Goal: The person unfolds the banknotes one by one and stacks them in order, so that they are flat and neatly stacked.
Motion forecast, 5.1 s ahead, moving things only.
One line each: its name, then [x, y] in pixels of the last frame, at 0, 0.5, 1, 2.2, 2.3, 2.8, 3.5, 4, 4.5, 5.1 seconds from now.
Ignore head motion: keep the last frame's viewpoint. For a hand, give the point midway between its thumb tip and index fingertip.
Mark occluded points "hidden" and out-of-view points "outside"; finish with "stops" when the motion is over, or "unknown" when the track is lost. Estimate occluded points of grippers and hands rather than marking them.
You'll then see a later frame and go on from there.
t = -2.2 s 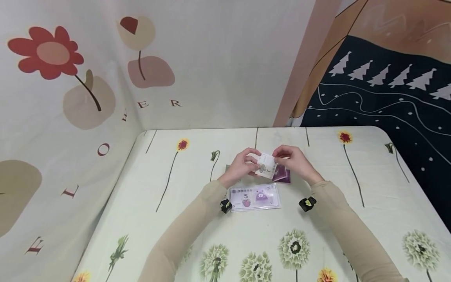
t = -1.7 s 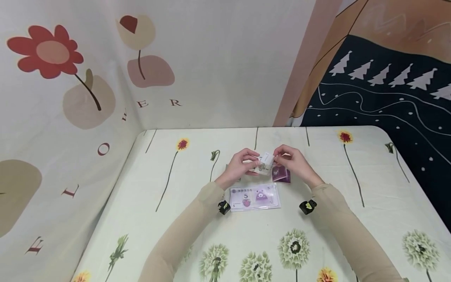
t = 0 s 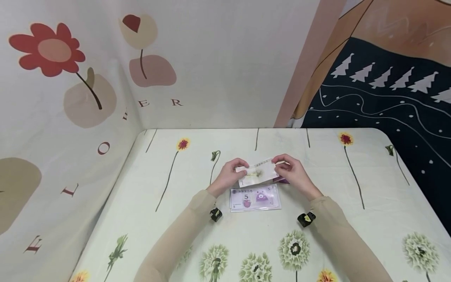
white banknote with pale green print: [257, 173] [257, 173] [257, 176] [253, 190] [253, 192] [253, 198] stops
left hand: [242, 170] [237, 174] [234, 175] [230, 191] [230, 193] [231, 197] [233, 198] [233, 198] [230, 198] [230, 195]
right hand: [268, 165] [269, 168] [268, 169] [265, 186] [265, 189] [264, 193] [260, 196] [254, 196] [255, 196] [258, 193]

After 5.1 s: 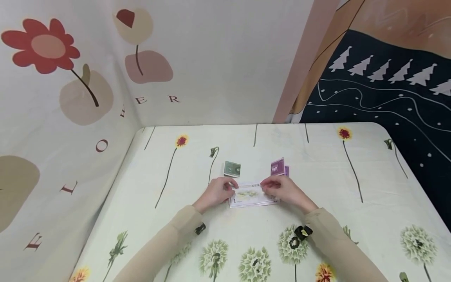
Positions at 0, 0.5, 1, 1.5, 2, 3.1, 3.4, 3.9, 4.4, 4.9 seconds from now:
magenta banknote: [279, 168] [279, 168] [279, 170] [279, 172] [279, 171] [282, 171] [281, 171] [277, 169] [268, 169] [268, 169]
left hand: [229, 191] [232, 181] [244, 172] [258, 169] [266, 170] [277, 169] [277, 168] [266, 167] [257, 168] [255, 170]
right hand: [257, 188] [271, 173] [281, 170] [282, 172] [282, 172] [283, 172] [282, 173] [279, 170] [274, 165] [273, 167]

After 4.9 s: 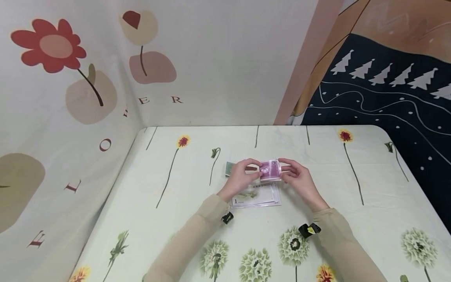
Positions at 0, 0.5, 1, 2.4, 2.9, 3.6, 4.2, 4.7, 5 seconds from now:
magenta banknote: [270, 170] [267, 172] [267, 173] [269, 176] [262, 174] [256, 175] [254, 177] [253, 185] [253, 186]
left hand: [257, 171] [261, 174] [261, 170] [258, 171] [240, 170] [231, 169] [229, 174] [227, 182] [227, 182]
right hand: [275, 168] [266, 170] [264, 171] [268, 172] [272, 170] [271, 174] [268, 173] [267, 182] [266, 183]

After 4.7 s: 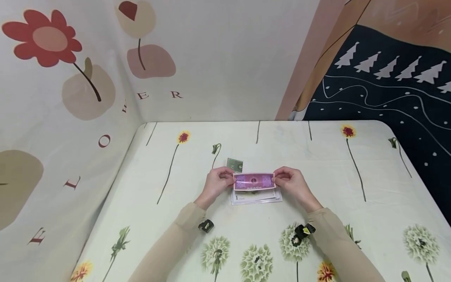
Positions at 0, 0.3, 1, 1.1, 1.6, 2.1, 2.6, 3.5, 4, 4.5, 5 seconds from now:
magenta banknote: [254, 181] [254, 182] [253, 188] stops
left hand: [228, 178] [228, 178] [228, 184] [228, 185] [230, 186] [228, 184] [230, 189] [229, 188] [219, 177] [217, 169] [219, 165]
right hand: [268, 178] [267, 179] [266, 183] [266, 183] [267, 184] [264, 187] [264, 188] [263, 187] [260, 178] [246, 171] [237, 166]

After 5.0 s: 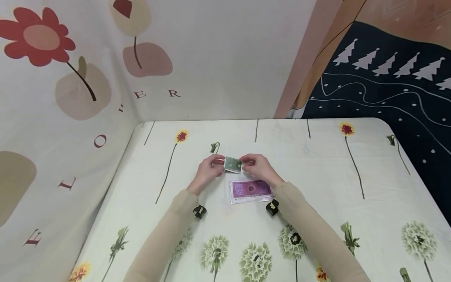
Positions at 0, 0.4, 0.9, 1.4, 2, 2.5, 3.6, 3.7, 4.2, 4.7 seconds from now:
left hand: [218, 164] [219, 164] [221, 167] [221, 167] [220, 163] [221, 162] [223, 164] [223, 164] [225, 165] [229, 164]

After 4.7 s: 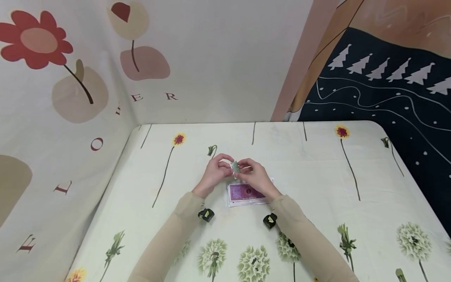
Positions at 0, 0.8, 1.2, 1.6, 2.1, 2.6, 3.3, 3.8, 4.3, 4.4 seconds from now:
green banknote: [235, 169] [239, 169] [242, 172] [242, 172] [246, 172] [247, 171] [246, 172] [246, 175] [248, 179] [248, 181]
left hand: [227, 167] [227, 168] [227, 170] [232, 169] [229, 171] [223, 171] [224, 170] [222, 175] [224, 179] [224, 180]
right hand: [230, 169] [241, 163] [245, 164] [239, 167] [245, 169] [251, 165] [255, 170] [258, 172] [259, 176] [259, 177]

